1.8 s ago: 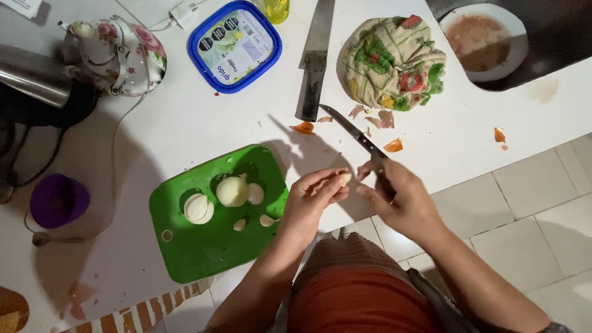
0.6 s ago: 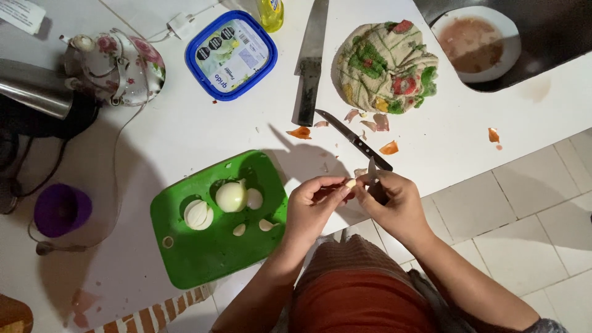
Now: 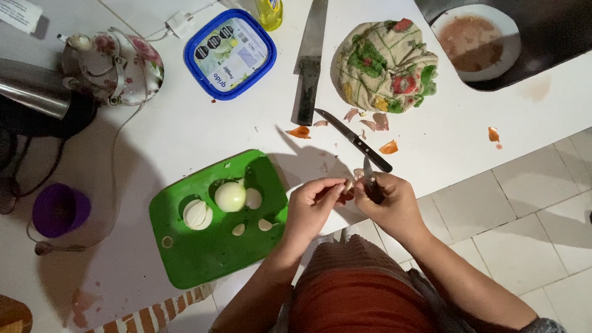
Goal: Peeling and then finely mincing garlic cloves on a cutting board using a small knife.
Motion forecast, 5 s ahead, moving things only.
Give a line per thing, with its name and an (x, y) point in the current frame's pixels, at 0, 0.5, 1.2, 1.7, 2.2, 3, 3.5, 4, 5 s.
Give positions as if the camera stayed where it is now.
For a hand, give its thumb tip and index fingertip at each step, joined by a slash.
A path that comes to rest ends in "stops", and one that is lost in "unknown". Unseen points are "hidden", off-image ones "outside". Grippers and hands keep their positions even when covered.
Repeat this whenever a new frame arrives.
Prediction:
small black-handled knife: (370, 179) (382, 170) (369, 181) (375, 181) (378, 185) (381, 180) (376, 184) stops
garlic clove: (348, 185) (339, 185) (346, 183) (349, 182) (348, 181) (338, 177) (346, 181) stops
right hand: (356, 193)/(356, 194) (367, 188)/(369, 187) (354, 189)/(350, 184) (356, 182)/(351, 179) (358, 184)/(352, 180) (362, 179)/(355, 178) (353, 186)/(349, 180) stops

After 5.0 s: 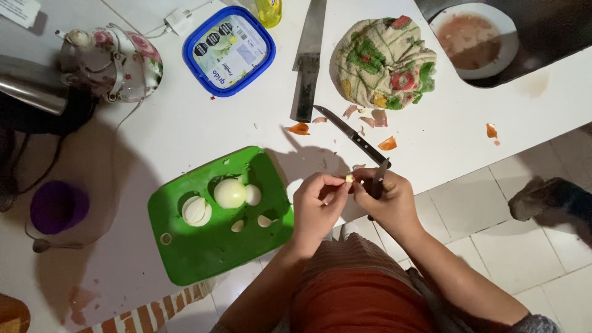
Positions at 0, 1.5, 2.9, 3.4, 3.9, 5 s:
small black-handled knife: (377, 184) (377, 182) (374, 185) (372, 182) (435, 149) (333, 217)
garlic clove: (350, 179) (348, 182) (345, 186) (347, 187) (326, 190) (243, 235)
left hand: (348, 185)/(343, 183) (346, 190)/(342, 185) (343, 196)/(344, 179) (343, 195)/(344, 179) (317, 194)/(324, 180) (244, 241)/(244, 230)
right hand: (357, 186)/(352, 177) (360, 186)/(354, 177) (352, 192)/(353, 188) (352, 186)/(352, 186) (419, 147)/(411, 138) (330, 189)/(324, 196)

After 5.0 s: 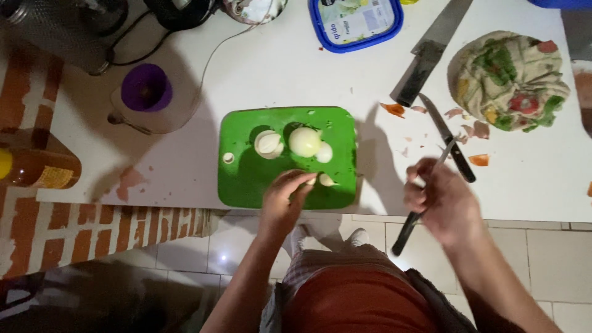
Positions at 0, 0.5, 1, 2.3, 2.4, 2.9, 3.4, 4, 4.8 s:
small black-handled knife: (426, 192) (336, 206) (320, 202) (316, 193) (313, 192) stops
garlic clove: (312, 180) (301, 189) (300, 183) stops
left hand: (311, 186)/(314, 176) (293, 199)/(295, 185) (299, 188)/(297, 182) (300, 187)/(297, 182) (300, 187)/(297, 182) (299, 186)/(295, 182) stops
right hand: (438, 164)/(423, 170) (338, 228)/(342, 222) (329, 225)/(336, 216) (326, 223)/(330, 213) (323, 219)/(328, 214) (319, 217)/(325, 213) (322, 223)/(329, 209) (318, 219)/(325, 210) (316, 219)/(323, 213)

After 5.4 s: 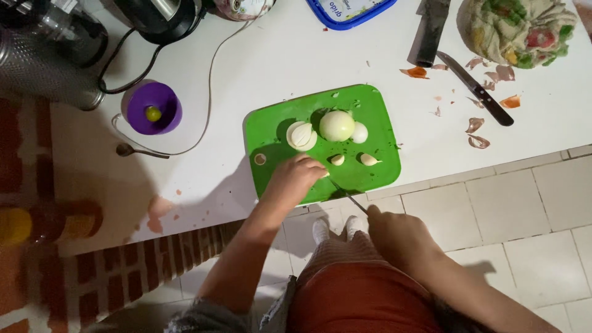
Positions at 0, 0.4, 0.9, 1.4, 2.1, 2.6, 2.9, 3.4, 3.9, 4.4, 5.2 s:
small black-handled knife: (354, 202) (346, 187) (336, 186) (336, 186) (336, 187) (331, 184) (334, 187) (334, 188) (332, 188) (323, 179) (330, 186)
left hand: (321, 179)/(328, 177) (324, 181)/(320, 177) (325, 182)/(320, 181) stops
right hand: (375, 222)/(378, 218) (358, 212)/(362, 203) (353, 211)/(357, 204) (352, 211)/(357, 205) (351, 220)/(355, 205) (345, 218)/(349, 200) (356, 214)/(356, 201) (353, 217)/(354, 202) (351, 216)/(353, 203) (342, 209)/(345, 201) (352, 212)/(352, 200)

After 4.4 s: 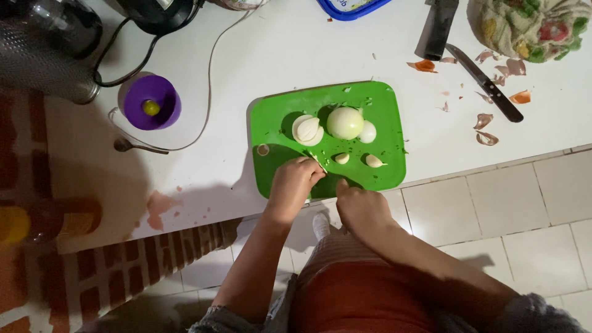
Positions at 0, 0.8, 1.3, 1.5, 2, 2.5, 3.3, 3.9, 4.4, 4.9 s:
small black-handled knife: (327, 173) (333, 180) (328, 176) (335, 182) (331, 179) (332, 181) (375, 177) (359, 178) (358, 178) (352, 176)
garlic clove: (321, 166) (324, 169) (323, 167) (324, 167) (324, 169) (324, 168) (326, 159) (327, 152) stops
left hand: (324, 177)/(318, 174) (326, 179)/(320, 174) (324, 179)/(317, 176) (325, 178)/(320, 175) (322, 177)/(318, 175) (321, 178)/(318, 175) (343, 167)/(347, 161) (346, 172)/(341, 164) stops
right hand: (346, 203)/(349, 195) (356, 206)/(355, 194) (347, 200)/(349, 195) (359, 210)/(361, 205) (349, 205)/(353, 201) (355, 206)/(355, 203) (391, 208)/(396, 199) (374, 205)/(379, 201) (376, 204)/(380, 200) (369, 202)/(372, 197)

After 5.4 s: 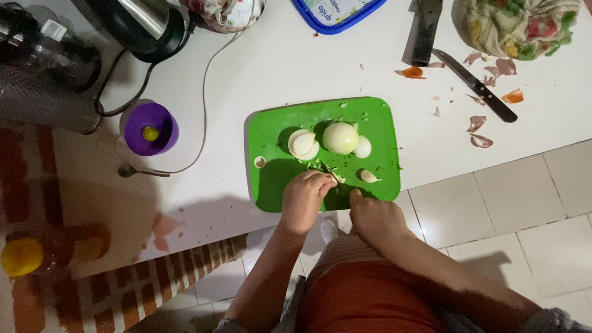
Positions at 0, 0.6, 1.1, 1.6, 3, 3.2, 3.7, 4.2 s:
small black-handled knife: (340, 183) (339, 184) (344, 187) (342, 187) (368, 182) (361, 185) (365, 183) (341, 174)
left hand: (334, 185)/(329, 181) (334, 186)/(329, 180) (333, 185)/(328, 180) (333, 184)/(328, 179) (337, 184)/(341, 172) (342, 187)/(339, 167) (340, 183)/(337, 176) (334, 182)/(334, 179)
right hand: (357, 213)/(362, 205) (357, 209)/(359, 201) (362, 215)/(367, 210) (359, 215)/(362, 207) (387, 212)/(392, 204) (380, 217)/(386, 209) (380, 214)/(385, 207) (359, 198)/(361, 194)

